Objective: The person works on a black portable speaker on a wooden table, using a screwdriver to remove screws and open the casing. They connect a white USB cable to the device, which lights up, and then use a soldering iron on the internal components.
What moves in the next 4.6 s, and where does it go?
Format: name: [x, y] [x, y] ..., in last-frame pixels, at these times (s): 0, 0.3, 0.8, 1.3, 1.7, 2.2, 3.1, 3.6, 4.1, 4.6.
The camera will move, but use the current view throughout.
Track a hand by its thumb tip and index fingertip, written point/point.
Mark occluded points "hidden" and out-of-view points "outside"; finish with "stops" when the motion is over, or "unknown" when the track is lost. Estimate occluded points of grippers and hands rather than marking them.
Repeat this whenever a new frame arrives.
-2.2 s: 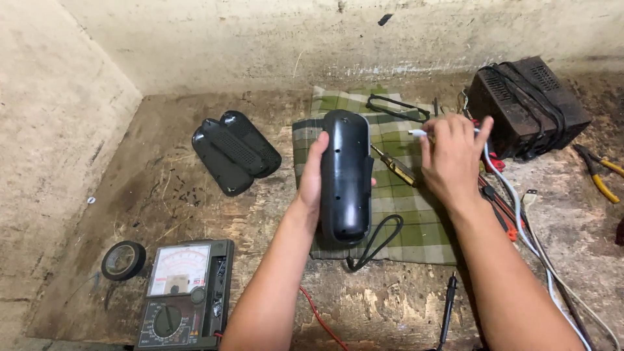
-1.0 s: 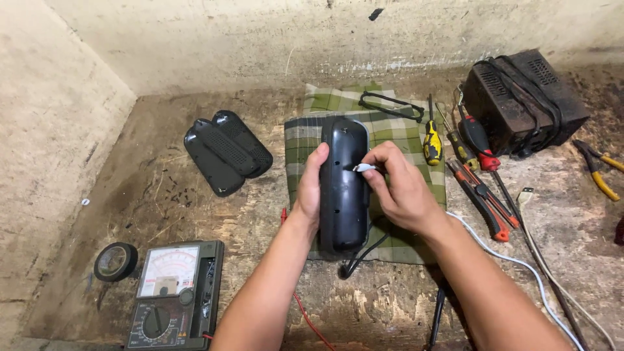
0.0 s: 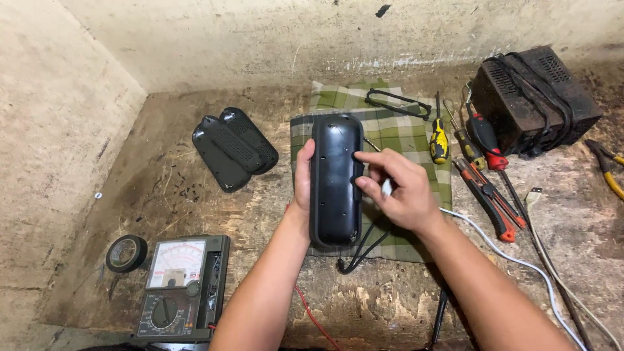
black portable speaker: [336, 181] [335, 183] [336, 183] [338, 181] [349, 186] [340, 184] [330, 162] [336, 162] [344, 163] [332, 162]
white USB cable: [502, 253] [501, 253] [503, 255] [505, 253] [510, 251] [513, 257] [501, 263] [504, 266] [507, 270] [500, 248]
left hand: [314, 143]/[352, 151] [309, 144]/[354, 149] [315, 147]/[349, 152] [317, 140]/[353, 155] [366, 161]/[362, 153] [368, 168]/[346, 147] [356, 149]/[300, 118] [364, 152]/[301, 112] [337, 136]/[312, 121] [319, 129]/[315, 145]
right hand: [357, 177]/[356, 156] [351, 180]/[359, 165] [365, 171]/[366, 164] [382, 162]/[374, 156] [382, 151]/[390, 131] [384, 152]/[381, 156] [366, 168]/[362, 165] [366, 173]/[364, 173] [376, 162]/[370, 151] [364, 175]/[375, 154]

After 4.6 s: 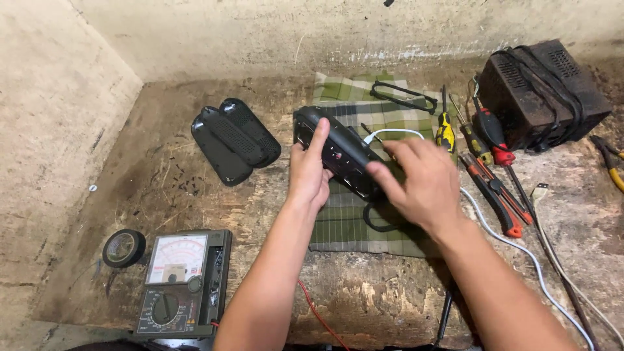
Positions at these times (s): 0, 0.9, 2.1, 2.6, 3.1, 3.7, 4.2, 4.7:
black portable speaker: [339, 153] [380, 142] stops
yellow and black screwdriver: [446, 128] [446, 128] [446, 128] [446, 128] [446, 125] [489, 111] [477, 111] [480, 115]
left hand: [327, 119]/[320, 136] [328, 130]/[330, 158] [348, 149]/[322, 121] [333, 136]/[324, 125] [335, 135]/[325, 126] [332, 138]/[317, 126] [335, 137]/[320, 128] [357, 141]/[333, 111]
right hand: [372, 166]/[384, 146] [411, 131]/[428, 109] [475, 115]/[465, 107] [477, 122]/[473, 116] [445, 141]/[457, 129] [470, 125]/[490, 102] [468, 121]/[486, 106] [469, 123]/[487, 98]

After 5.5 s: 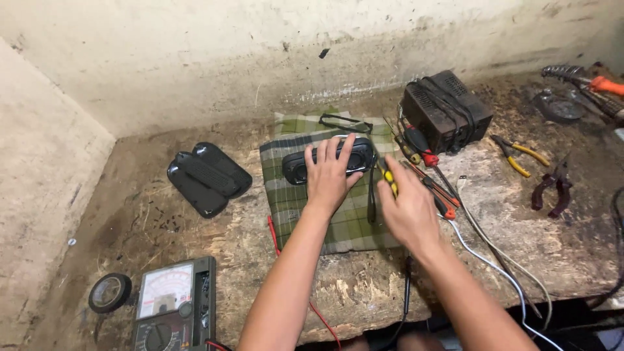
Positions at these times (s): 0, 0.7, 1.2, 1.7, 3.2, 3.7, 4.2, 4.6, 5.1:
yellow and black screwdriver: [386, 175] [384, 195] [374, 178] hidden [387, 198] [385, 200] [379, 207] [382, 211] [396, 213]
left hand: [359, 177]/[352, 135] [361, 174]/[349, 135] [360, 173]/[352, 136] [358, 172]/[350, 136] [357, 176]/[349, 137] [358, 174]/[351, 137] [352, 176]/[350, 138] [349, 171]/[350, 137] [358, 154]/[361, 141]
right hand: [378, 185]/[380, 159] [376, 203]/[377, 176] [373, 195]/[377, 176] [379, 194]/[382, 174] [368, 165]/[363, 172] [364, 158]/[362, 170] [355, 162]/[356, 172] [362, 162]/[354, 170] [381, 163]/[373, 167]

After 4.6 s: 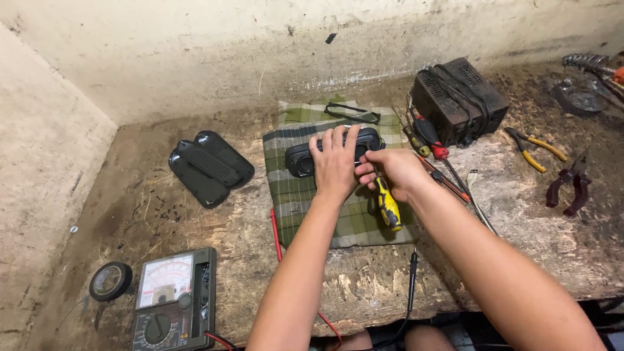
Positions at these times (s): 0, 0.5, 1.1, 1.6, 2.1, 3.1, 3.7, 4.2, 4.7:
yellow and black screwdriver: [387, 205] [402, 208] [401, 210] [403, 211] [402, 211] [403, 209] [402, 210] [402, 210] [416, 193]
left hand: [354, 163]/[355, 127] [364, 144]/[367, 131] [370, 145]/[366, 150] [365, 142]/[364, 143] [366, 144]/[364, 143] [372, 142]/[370, 140] [376, 147]/[369, 140] [378, 145]/[368, 142] [373, 139]/[367, 140]
right hand: [367, 153]/[360, 161] [388, 155]/[379, 158] [391, 151]/[384, 155] [393, 150]/[386, 156] [392, 152]/[387, 156] [394, 151]/[393, 161] [395, 150]/[392, 159] [394, 150]/[388, 156] [435, 138]/[424, 137]

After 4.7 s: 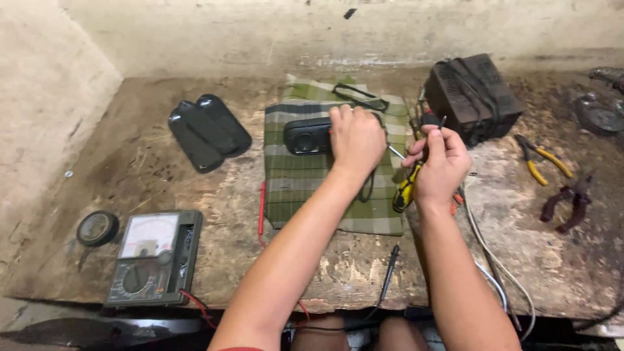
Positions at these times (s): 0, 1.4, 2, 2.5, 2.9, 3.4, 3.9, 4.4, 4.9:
yellow and black screwdriver: [408, 185] hidden [364, 193] [362, 192] [358, 197] [358, 151] [356, 160] [363, 199] [357, 196]
left hand: [373, 124]/[368, 124] [338, 143]/[329, 98] [352, 151]/[347, 103] [351, 150]/[346, 105] [349, 149]/[348, 108] [351, 149]/[347, 110] [351, 150]/[348, 109] [348, 147]/[345, 108] [346, 150]/[345, 109]
right hand: [436, 132]/[426, 129] [386, 147]/[373, 140] [353, 173]/[352, 157] [354, 175]/[352, 162] [350, 166]/[346, 158] [363, 178]/[361, 155] [355, 173]/[362, 168] [346, 154]/[351, 162] [345, 149]/[347, 158]

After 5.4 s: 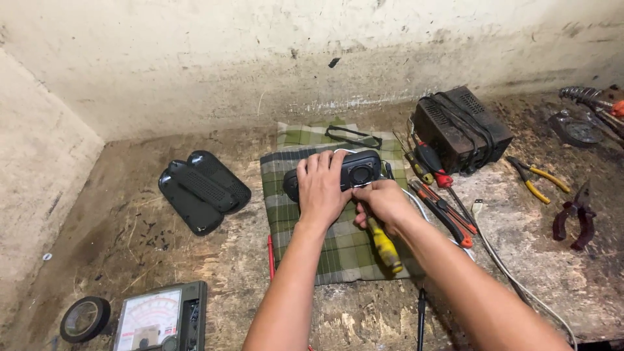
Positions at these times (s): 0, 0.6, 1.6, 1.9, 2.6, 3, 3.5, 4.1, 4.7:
yellow and black screwdriver: [382, 242] [391, 251] hidden hidden hidden [406, 235] [392, 239] [376, 245] [376, 245]
left hand: [350, 193]/[343, 154] [349, 194]/[343, 154] [348, 194]/[348, 152] [348, 196]/[349, 152] [358, 187]/[362, 151] [365, 181]/[370, 174] [154, 212]/[156, 205] [153, 216]/[150, 214] [336, 171]/[324, 162]
right hand: [353, 190]/[356, 200] [355, 197]/[359, 203] [355, 191]/[362, 196] [358, 190]/[363, 190] [366, 185]/[367, 180] [374, 176]/[378, 175] [339, 228]/[333, 210] [381, 174]/[377, 167] [368, 176]/[367, 167]

